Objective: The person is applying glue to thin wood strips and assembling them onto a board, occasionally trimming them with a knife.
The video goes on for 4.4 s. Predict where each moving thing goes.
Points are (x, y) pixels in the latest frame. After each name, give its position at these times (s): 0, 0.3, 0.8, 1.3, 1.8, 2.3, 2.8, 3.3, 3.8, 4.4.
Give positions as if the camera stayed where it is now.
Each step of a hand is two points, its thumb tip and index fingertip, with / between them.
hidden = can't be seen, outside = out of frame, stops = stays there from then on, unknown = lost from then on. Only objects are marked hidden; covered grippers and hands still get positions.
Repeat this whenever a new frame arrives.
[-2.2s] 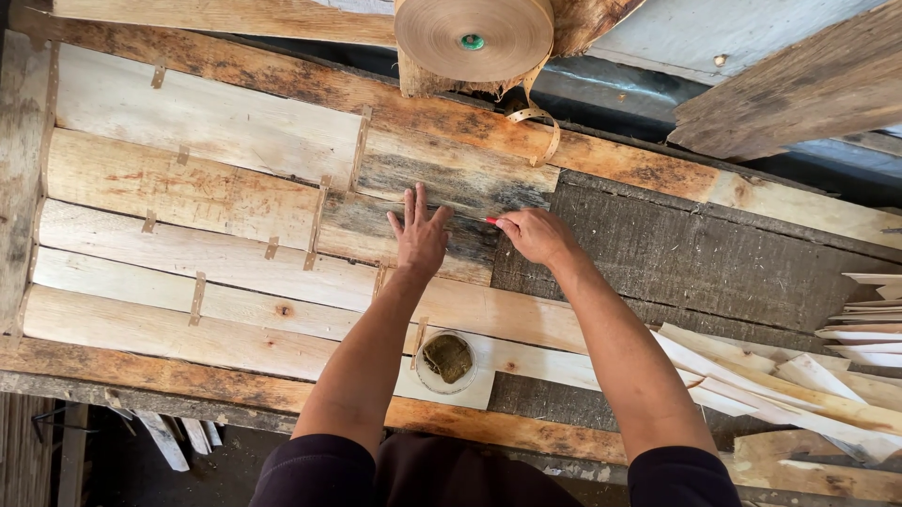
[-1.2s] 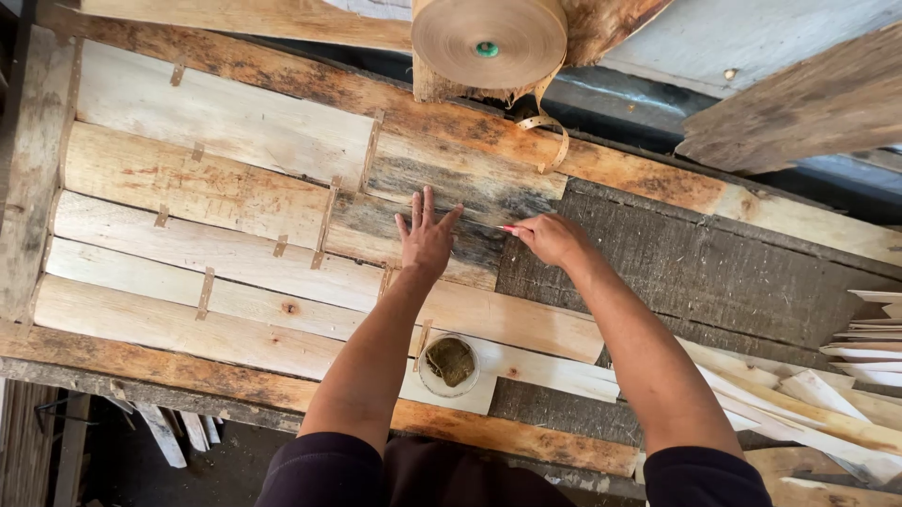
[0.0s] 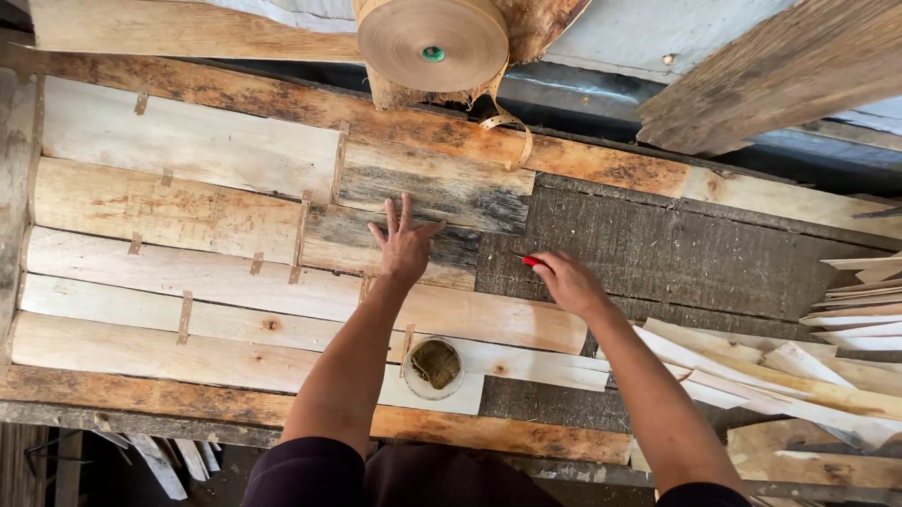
red utility knife: (534, 262) (506, 232) (484, 229) (490, 230) (510, 232) (553, 244) (503, 292) (520, 289) stops
thin pale wood sliver: hidden (468, 231) (468, 231) (468, 231) (468, 231) (468, 231) (483, 253) (460, 250) (458, 226) (423, 219)
left hand: (426, 243)/(442, 225) (425, 241)/(441, 229) (426, 243)/(440, 233) (427, 242)/(441, 232) (426, 241)/(440, 230) (424, 244)/(439, 232) (418, 242)/(424, 230) (392, 243)/(394, 221) (394, 235)/(396, 235) (379, 224)/(378, 212)
right hand: (535, 266)/(533, 259) (508, 236)/(508, 228) (490, 230)/(491, 228) (495, 229)/(496, 229) (512, 236)/(516, 247) (559, 247)/(563, 254) (510, 290)/(511, 297) (481, 259)/(484, 254) (476, 244)/(482, 235) (441, 245)/(444, 239)

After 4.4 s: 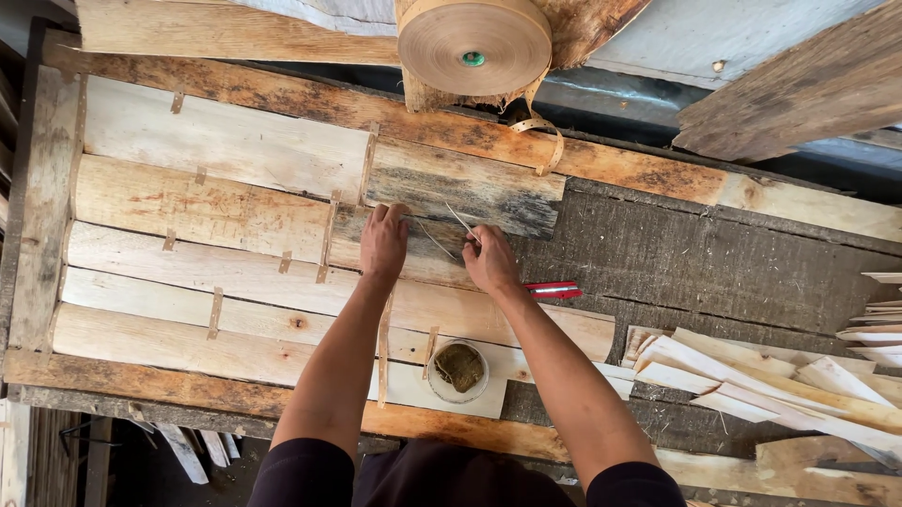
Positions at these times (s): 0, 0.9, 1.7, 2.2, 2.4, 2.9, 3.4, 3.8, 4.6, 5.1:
clear plastic cup with brown sponge: (458, 370) (458, 370) (458, 370) (458, 370) (458, 370) (458, 370) (458, 370) (458, 370) (546, 318) (629, 278)
thin pale wood sliver: (461, 221) (456, 222) (454, 248) (464, 280) (482, 326) (515, 483) hidden hidden hidden hidden
thin wood splinter: (437, 242) (428, 245) (420, 248) (438, 275) (440, 305) (445, 385) hidden hidden hidden hidden
left hand: (406, 221)/(405, 208) (401, 224)/(402, 221) (419, 249)/(419, 245) (443, 271)/(446, 265) (444, 290)/(458, 284) (434, 354)/(440, 343) (400, 394)/(406, 385) (403, 410)/(405, 399) (458, 367)/(451, 347) (453, 321)/(443, 299)
right hand: (467, 244)/(471, 237) (460, 251)/(471, 237) (461, 252)/(468, 242) (447, 267)/(442, 264) (451, 289)/(447, 291) (476, 352)/(475, 355) (438, 457)/(436, 450) (460, 418)/(464, 413) (551, 330)/(562, 317) (584, 308)/(592, 313)

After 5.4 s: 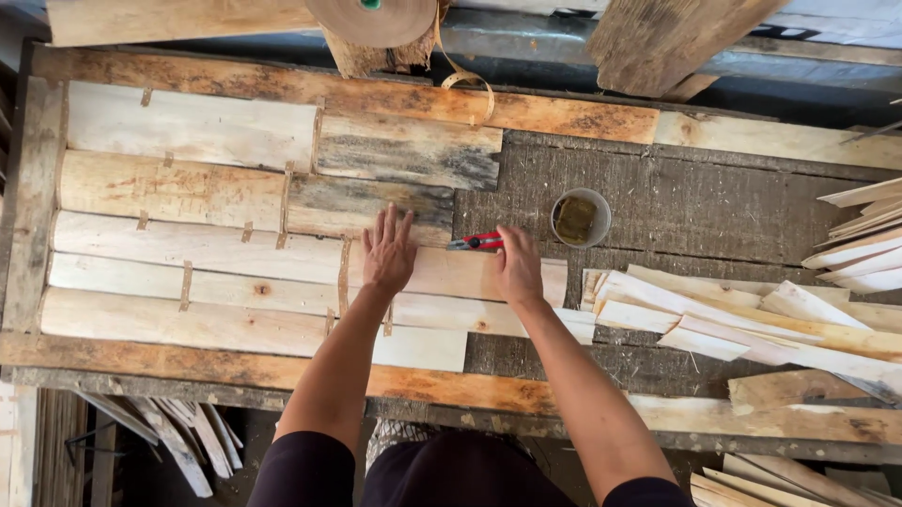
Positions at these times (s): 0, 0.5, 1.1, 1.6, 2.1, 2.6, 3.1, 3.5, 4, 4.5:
red utility knife: (483, 242) (481, 243) (451, 233) (435, 208) (433, 208) (431, 207) (429, 209) (430, 209) (431, 217) (429, 223)
right hand: (501, 250)/(502, 227) (494, 249)/(496, 239) (449, 252)/(460, 227) (433, 238)/(449, 200) (426, 239)/(447, 199) (424, 237)/(445, 195) (423, 236)/(444, 196) (424, 235)/(446, 196) (423, 241)/(447, 205) (422, 249)/(446, 212)

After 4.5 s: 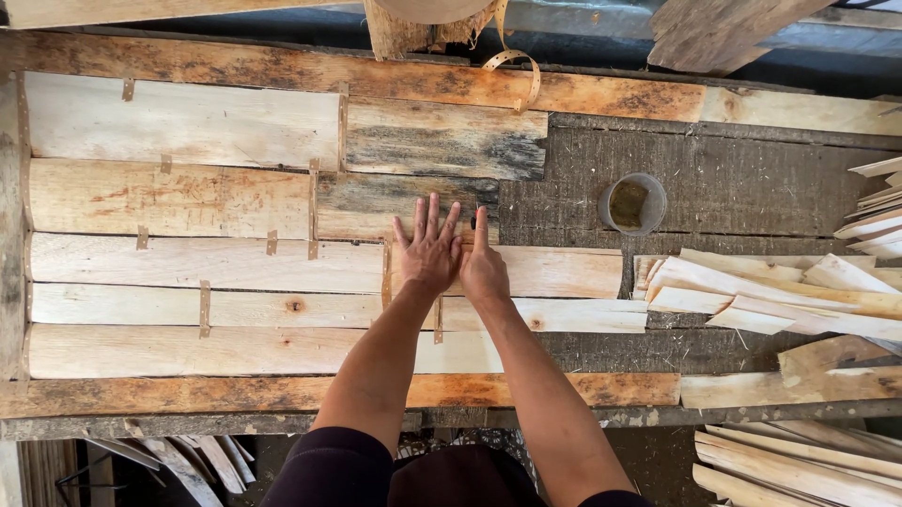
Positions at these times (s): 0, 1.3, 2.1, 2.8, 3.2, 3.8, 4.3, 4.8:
red utility knife: (476, 223) (476, 261) (481, 209) (481, 206) (481, 208) (478, 246) (482, 276) (482, 212)
right hand: (465, 250)/(490, 209) (466, 290)/(489, 247) (474, 233)/(494, 191) (474, 232)/(497, 192) (469, 236)/(493, 193) (469, 273)/(492, 230) (477, 305)/(496, 262) (477, 235)/(496, 192)

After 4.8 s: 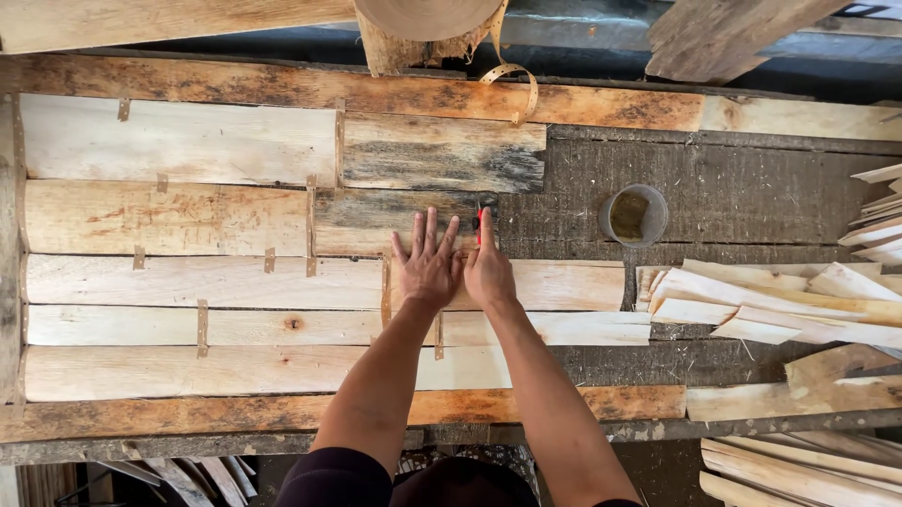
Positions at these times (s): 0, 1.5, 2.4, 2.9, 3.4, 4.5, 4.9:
red utility knife: (479, 227) (482, 283) (481, 219) (478, 236) (477, 271) (483, 222) (484, 221)
right hand: (475, 250)/(493, 207) (478, 310)/(494, 266) (474, 244)/(492, 200) (471, 261)/(489, 219) (472, 297)/(491, 253) (479, 245)/(493, 201) (478, 243)/(496, 202)

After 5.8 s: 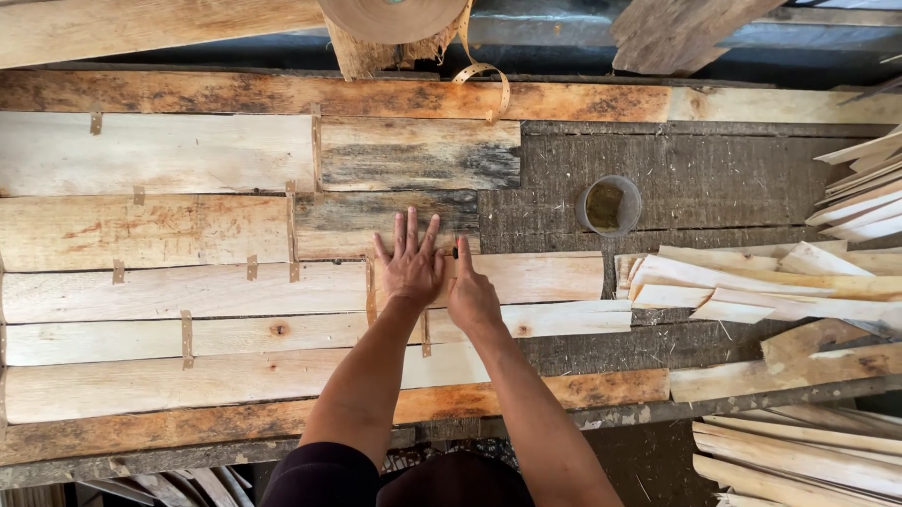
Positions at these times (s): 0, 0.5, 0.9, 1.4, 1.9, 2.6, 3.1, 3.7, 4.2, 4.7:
red utility knife: (458, 253) (459, 280) (467, 242) (459, 218) (459, 213) (466, 283) (463, 222) (461, 219) (461, 214) (469, 245)
right hand: (453, 279)/(471, 235) (459, 309)/(472, 265) (464, 269)/(478, 224) (455, 242)/(469, 198) (454, 237)/(469, 196) (466, 306)/(477, 265) (459, 245)/(472, 201) (458, 240)/(473, 197) (455, 239)/(471, 196) (471, 267)/(477, 226)

